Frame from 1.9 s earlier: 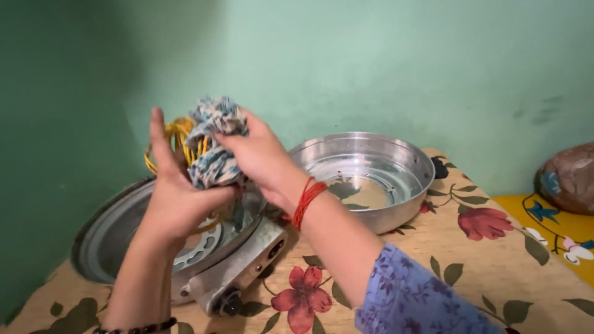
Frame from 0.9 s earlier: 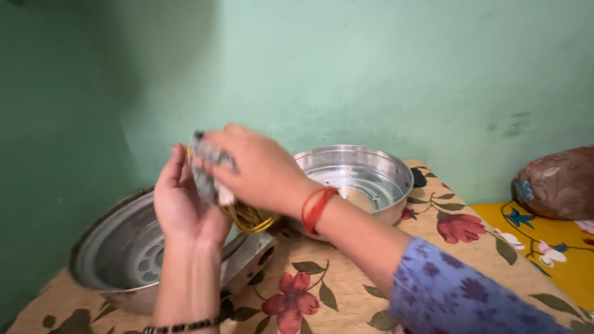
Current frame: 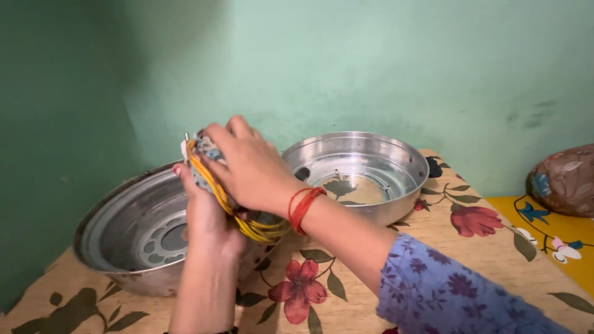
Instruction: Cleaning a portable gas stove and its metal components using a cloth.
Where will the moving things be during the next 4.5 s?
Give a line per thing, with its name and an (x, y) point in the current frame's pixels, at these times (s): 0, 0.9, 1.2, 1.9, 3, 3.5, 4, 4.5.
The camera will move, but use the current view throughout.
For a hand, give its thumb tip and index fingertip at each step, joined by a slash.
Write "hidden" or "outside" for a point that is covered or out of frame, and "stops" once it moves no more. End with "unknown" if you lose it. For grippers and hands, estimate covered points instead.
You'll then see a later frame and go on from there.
blue and white patterned cloth: (210, 156) (236, 151) (241, 149) (226, 145) (215, 168) (228, 164) (241, 204) (230, 210)
coiled yellow power cord: (237, 215) (237, 196) (239, 185) (245, 199) (248, 225) (242, 234) (251, 263) (253, 247)
left hand: (175, 168)/(221, 150) (191, 160)/(220, 148) (196, 159)/(230, 138) (200, 148)/(236, 138) (192, 173)/(233, 159) (194, 175)/(234, 179) (208, 200)/(251, 208) (211, 198)/(254, 186)
right hand: (201, 161)/(207, 137) (232, 157)/(244, 136) (235, 156)/(247, 134) (220, 152)/(228, 115) (223, 184)/(227, 148) (240, 165)/(236, 139) (253, 211)/(253, 176) (248, 221)/(236, 197)

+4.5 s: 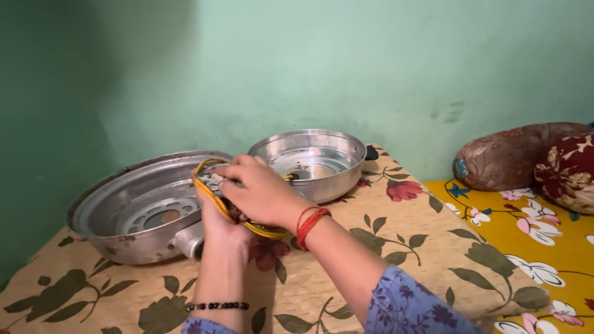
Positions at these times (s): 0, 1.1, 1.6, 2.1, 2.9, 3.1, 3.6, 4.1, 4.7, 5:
blue and white patterned cloth: (212, 180) (234, 192) (228, 180) (223, 188) (219, 169) (242, 177) (211, 174) (223, 182) (258, 146) (272, 148)
coiled yellow power cord: (230, 215) (228, 218) (199, 164) (201, 162) (201, 166) (210, 175) (210, 154) (208, 165) (220, 163) (219, 156)
left hand: (194, 178)/(228, 168) (193, 178)/(218, 167) (169, 150)/(196, 145) (174, 148)/(201, 151) (178, 143)/(204, 147) (204, 150)/(219, 148) (212, 153)/(227, 144) (208, 153)/(209, 142) (209, 134)/(214, 144) (194, 131)/(214, 131)
right hand: (226, 187)/(216, 171) (234, 208)/(229, 192) (234, 186)/(222, 176) (235, 193)/(224, 187) (223, 181)/(213, 164) (251, 185)/(238, 176) (220, 186)/(212, 172) (212, 175)/(225, 184) (258, 132)/(258, 124) (258, 149)/(270, 140)

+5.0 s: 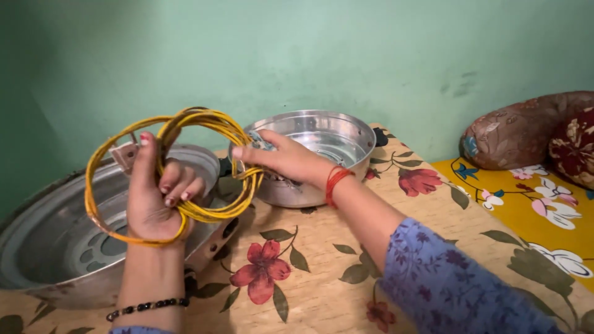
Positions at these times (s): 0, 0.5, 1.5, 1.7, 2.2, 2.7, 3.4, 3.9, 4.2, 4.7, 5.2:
blue and white patterned cloth: (260, 148) (273, 125) (250, 128) (220, 161) (230, 161) (222, 181) (229, 144) (257, 229) (263, 201) (264, 206) (200, 139)
coiled yellow power cord: (186, 167) (202, 137) (215, 124) (190, 151) (188, 139) (151, 147) (177, 150) (152, 163) (144, 163) (136, 171) (138, 170)
left hand: (140, 137)/(173, 134) (167, 125)/(182, 138) (208, 133)/(215, 136) (196, 121)/(219, 125) (145, 158)/(159, 134) (117, 157)/(129, 129) (153, 144)/(179, 125) (129, 149)/(158, 139) (112, 160)/(158, 147) (116, 159)/(154, 152) (151, 137)/(176, 133)
right hand: (241, 153)/(256, 136) (258, 133)/(264, 105) (250, 146)/(244, 107) (229, 188)/(206, 149) (219, 156)/(219, 138) (209, 147)/(204, 150) (220, 145)/(244, 118) (203, 170)/(215, 198) (222, 172)/(230, 180) (214, 184)/(242, 190) (200, 156)/(218, 126)

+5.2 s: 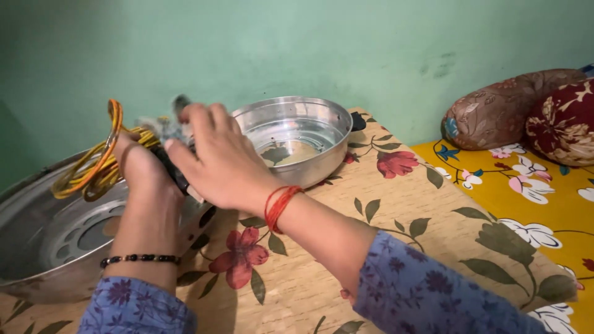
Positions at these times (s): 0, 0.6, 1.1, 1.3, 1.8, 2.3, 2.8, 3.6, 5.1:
blue and white patterned cloth: (169, 128) (177, 157) (197, 119) (230, 108) (286, 106) (279, 86) (275, 88) (123, 180) (114, 179)
coiled yellow power cord: (104, 162) (121, 153) (142, 109) (179, 92) (245, 120) (272, 167) (277, 162) (284, 154) (284, 154)
perforated metal ring: (91, 235) (91, 235) (91, 235) (91, 235) (91, 235) (91, 235) (91, 235) (91, 235) (81, 283)
round metal stove base with knob: (91, 227) (91, 227) (91, 227) (91, 227) (91, 227) (91, 227) (91, 227) (32, 267) (52, 303)
left hand: (124, 130)/(151, 125) (139, 132)/(156, 133) (173, 98)/(194, 103) (212, 95)/(226, 105) (272, 124)/(263, 133) (291, 115)/(289, 93) (296, 125)/(303, 114) (170, 237)/(142, 215) (107, 294)/(116, 259)
right hand: (170, 146)/(189, 114) (178, 171)/(178, 145) (198, 134)/(200, 108) (229, 118)/(231, 90) (280, 107)/(286, 93) (275, 94)/(285, 71) (274, 97)/(282, 74) (130, 191)/(119, 159) (112, 188)/(122, 164)

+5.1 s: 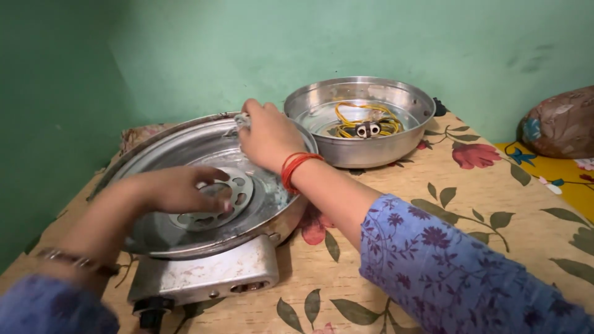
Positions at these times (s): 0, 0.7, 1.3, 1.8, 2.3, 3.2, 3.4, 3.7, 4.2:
blue and white patterned cloth: (241, 123) (212, 110) (234, 112) (254, 132) (246, 98) (261, 75) (264, 87) (266, 68) (271, 49)
perforated metal ring: (213, 198) (191, 192) (217, 136) (211, 117) (207, 86) (242, 99) (275, 89) (281, 87) (258, 101)
round metal stove base with knob: (204, 204) (186, 191) (184, 185) stops
left hand: (235, 207)/(229, 187) (209, 218)/(207, 172) (210, 142)/(224, 136) (221, 118)/(216, 100) (210, 85)/(201, 65) (216, 65)/(235, 64) (231, 72)/(252, 69) (230, 58)/(266, 63) (230, 12)/(256, 64)
right hand: (242, 129)/(247, 112) (215, 112)/(220, 101) (234, 94)/(227, 84) (240, 137)/(242, 113) (238, 111)/(237, 73) (281, 80)/(258, 59) (280, 103)/(259, 80) (278, 91)/(260, 76) (280, 72)/(263, 46)

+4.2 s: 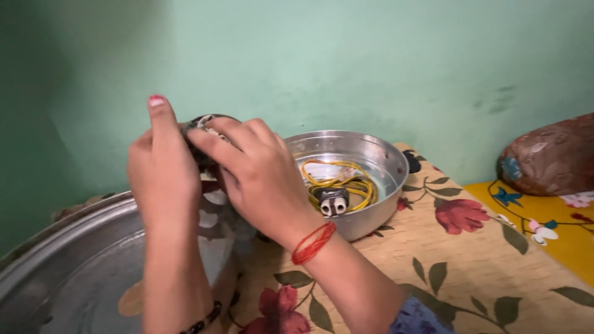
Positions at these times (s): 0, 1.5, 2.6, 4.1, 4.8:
blue and white patterned cloth: (206, 135) (229, 166) (251, 168) (229, 146) (155, 128)
perforated metal ring: (212, 172) (179, 136) (208, 134) (214, 172) (159, 180)
left hand: (149, 94)/(194, 145) (93, 128)/(140, 125) (129, 129)/(163, 123) (186, 106)/(202, 130) (98, 100)/(126, 118)
right hand: (222, 160)/(195, 133) (216, 166)/(218, 157) (255, 171)/(246, 162) (223, 151)/(216, 119) (152, 149)/(148, 102)

